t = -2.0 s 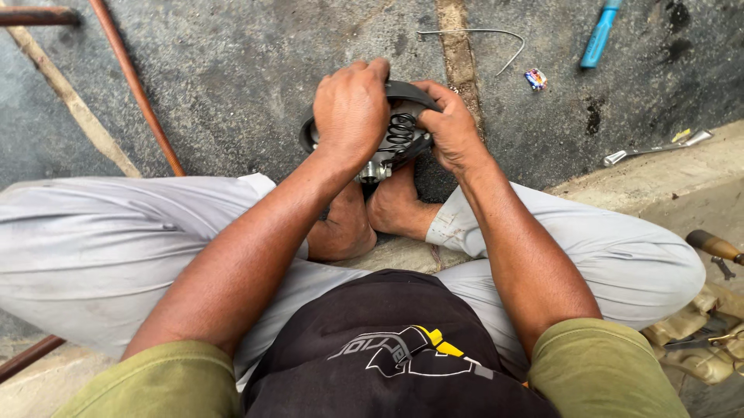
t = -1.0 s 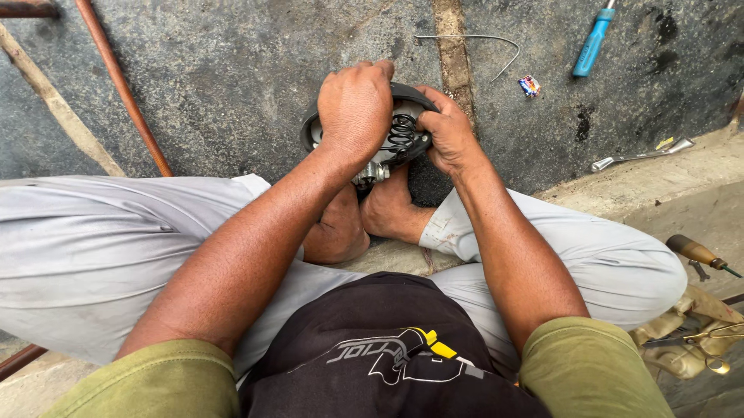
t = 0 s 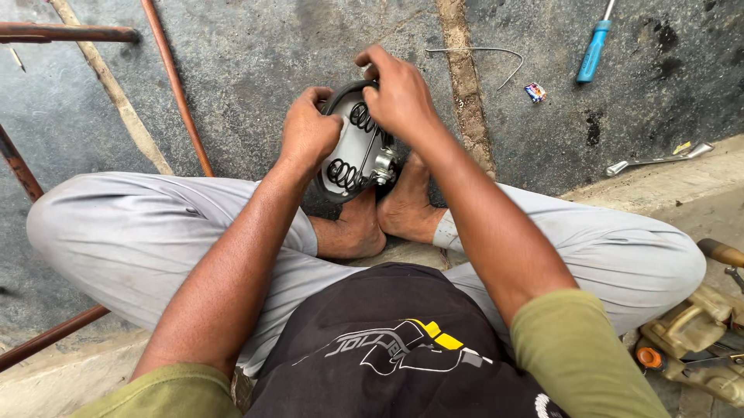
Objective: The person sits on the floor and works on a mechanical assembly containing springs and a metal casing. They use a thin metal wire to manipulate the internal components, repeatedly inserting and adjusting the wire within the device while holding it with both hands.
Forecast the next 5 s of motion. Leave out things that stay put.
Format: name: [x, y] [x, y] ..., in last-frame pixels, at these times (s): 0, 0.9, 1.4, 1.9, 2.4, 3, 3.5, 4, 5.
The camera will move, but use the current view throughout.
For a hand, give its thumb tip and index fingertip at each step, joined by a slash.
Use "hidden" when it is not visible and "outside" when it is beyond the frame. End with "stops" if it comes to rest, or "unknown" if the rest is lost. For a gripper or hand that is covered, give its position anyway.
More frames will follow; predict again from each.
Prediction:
thin bent metal wire: [491, 49] [491, 49] [491, 49] [500, 50] [525, 97] [449, 61] [489, 57] hidden hidden
left hand: [331, 120]/[327, 93] [347, 119]/[347, 93] [347, 115]/[347, 94] [347, 114]/[349, 96] [344, 113]/[344, 92] [349, 106]/[341, 92] [340, 81]/[335, 93] [344, 92]/[337, 99] [345, 97]/[342, 100]
right hand: [369, 91]/[362, 67] [376, 129]/[388, 104] [378, 128]/[388, 105] [452, 56]/[455, 47] [441, 62]/[432, 61] [363, 105]/[368, 103] [399, 87]/[399, 86] [390, 105]/[388, 107] [387, 101]/[381, 102]

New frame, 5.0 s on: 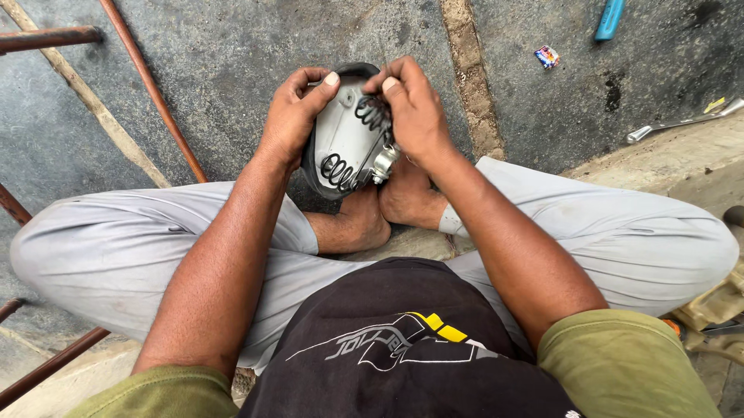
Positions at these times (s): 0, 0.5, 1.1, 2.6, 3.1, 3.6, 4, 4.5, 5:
black bicycle saddle with springs: [349, 131] [356, 134] [358, 126] [354, 83] [363, 106] [359, 99] [372, 94] [360, 105] [391, 78]
thin bent metal wire: hidden hidden hidden [310, 35] [312, 51] [313, 67] [377, 109] [430, 112] hidden
left hand: [335, 79]/[334, 80] [339, 84]/[333, 84] [347, 78]/[338, 72] [329, 47]/[310, 18] [344, 77]/[338, 47] [342, 66]/[338, 51] [338, 72]/[331, 51] [343, 64]/[336, 50] [350, 70]/[341, 56]
right hand: [384, 83]/[378, 85] [399, 80]/[390, 81] [397, 77]/[386, 79] [351, 23]/[346, 26] [362, 67]/[363, 65] [360, 69]/[356, 66] [408, 81]/[392, 73] [369, 83]/[360, 74] [348, 117]/[354, 112]

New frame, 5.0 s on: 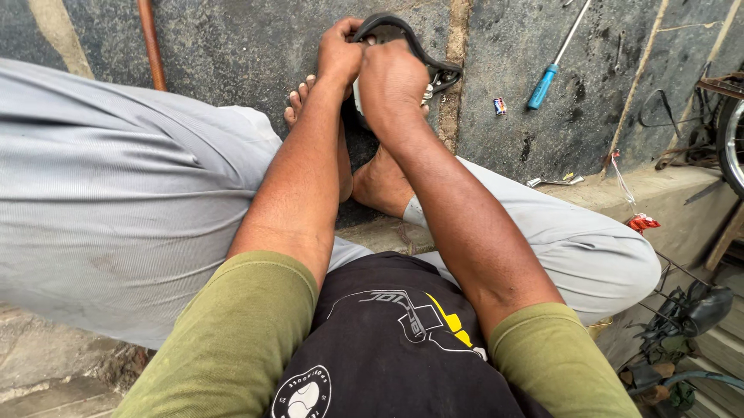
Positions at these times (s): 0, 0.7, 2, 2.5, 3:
black bicycle saddle with springs: [401, 64] [400, 71] [396, 80] stops
thin bent metal wire: hidden hidden [348, 149] [355, 154] [348, 130]
left hand: [372, 43]/[368, 29] [370, 50]/[364, 34] [361, 63]/[357, 47] [367, 62]/[363, 49] [367, 64]/[363, 54]
right hand: [379, 70]/[383, 69] [364, 82]/[377, 61] [361, 80]/[370, 74] [364, 97]/[357, 96] [366, 91]/[359, 87]

